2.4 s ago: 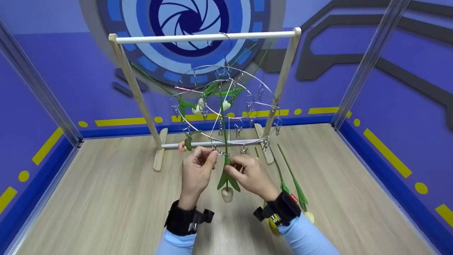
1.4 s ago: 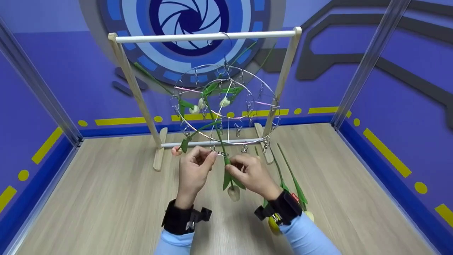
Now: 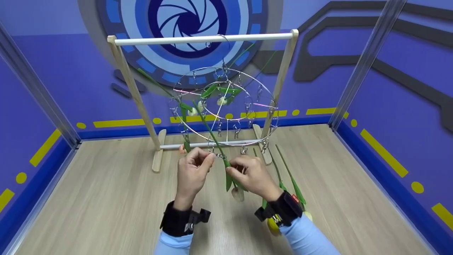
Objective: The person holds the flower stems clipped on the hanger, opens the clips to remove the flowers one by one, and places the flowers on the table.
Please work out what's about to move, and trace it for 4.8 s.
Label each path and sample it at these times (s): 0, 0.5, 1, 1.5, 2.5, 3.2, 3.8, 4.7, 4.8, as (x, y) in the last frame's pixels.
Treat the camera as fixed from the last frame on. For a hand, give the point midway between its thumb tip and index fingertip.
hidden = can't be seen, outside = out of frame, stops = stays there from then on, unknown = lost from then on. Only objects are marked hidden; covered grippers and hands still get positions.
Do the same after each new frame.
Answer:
round metal clip hanger: (224, 106) (225, 106) (225, 106) (224, 107) (216, 108) stops
beige artificial tulip: (227, 164) (229, 164) (231, 165) (232, 166) (239, 166) (251, 164) (268, 160) (282, 161) (281, 162)
left hand: (216, 160) (215, 159) (213, 159) (211, 157) (199, 148) (197, 149) (196, 153) (201, 157) (201, 157)
right hand: (230, 171) (232, 172) (234, 172) (236, 173) (243, 176) (253, 172) (269, 168) (283, 168) (282, 169)

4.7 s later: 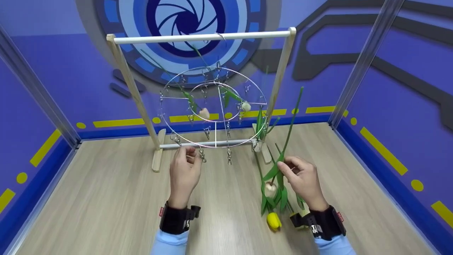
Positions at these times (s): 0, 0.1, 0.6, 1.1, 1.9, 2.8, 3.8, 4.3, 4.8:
beige artificial tulip: (280, 159) (280, 160) (274, 165) (270, 169) (265, 177) (257, 185) (248, 189) stops
right hand: (282, 167) (281, 167) (274, 171) (270, 175) (266, 179) (259, 189) (252, 193) stops

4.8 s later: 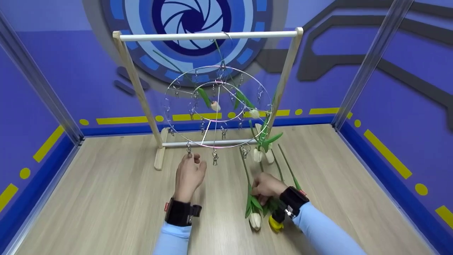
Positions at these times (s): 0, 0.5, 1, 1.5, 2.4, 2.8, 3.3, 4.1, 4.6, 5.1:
white artificial tulip: (259, 139) (259, 139) (259, 139) (259, 139) (259, 138) (257, 140) (254, 151) (242, 167) stops
left hand: (205, 162) (204, 162) (211, 168) (225, 170) (241, 176) (251, 177) (249, 167) (242, 157) (239, 161) (235, 156)
right hand: (254, 195) (255, 194) (266, 180) (272, 160) (265, 141) (263, 146) (259, 154) (246, 170) (243, 178) (244, 170)

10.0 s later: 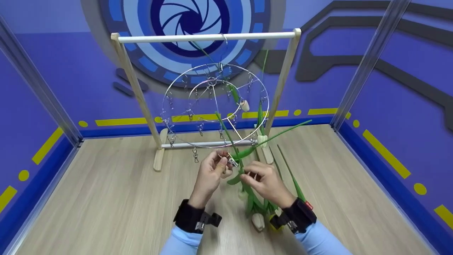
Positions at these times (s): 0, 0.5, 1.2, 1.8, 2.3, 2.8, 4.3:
white artificial tulip: (242, 170) (244, 170) (256, 165) (267, 166) (266, 169) (262, 170) (243, 180)
left hand: (231, 160) (226, 154) (223, 156) (220, 156) (219, 157) (216, 159) (211, 158)
right hand: (242, 177) (246, 176) (257, 171) (265, 169) (264, 173) (263, 176) (245, 186)

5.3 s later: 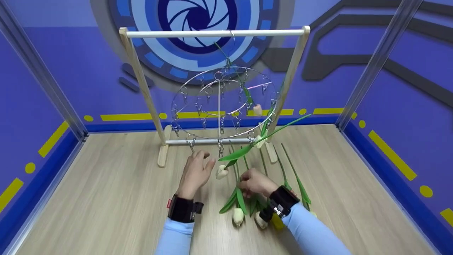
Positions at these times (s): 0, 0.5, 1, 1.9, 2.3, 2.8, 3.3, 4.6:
left hand: (215, 159) (214, 160) (215, 160) (215, 160) (216, 161) (221, 166) (238, 166) (237, 149)
right hand: (242, 189) (242, 191) (243, 191) (245, 191) (255, 189) (265, 180) (264, 167) (251, 155)

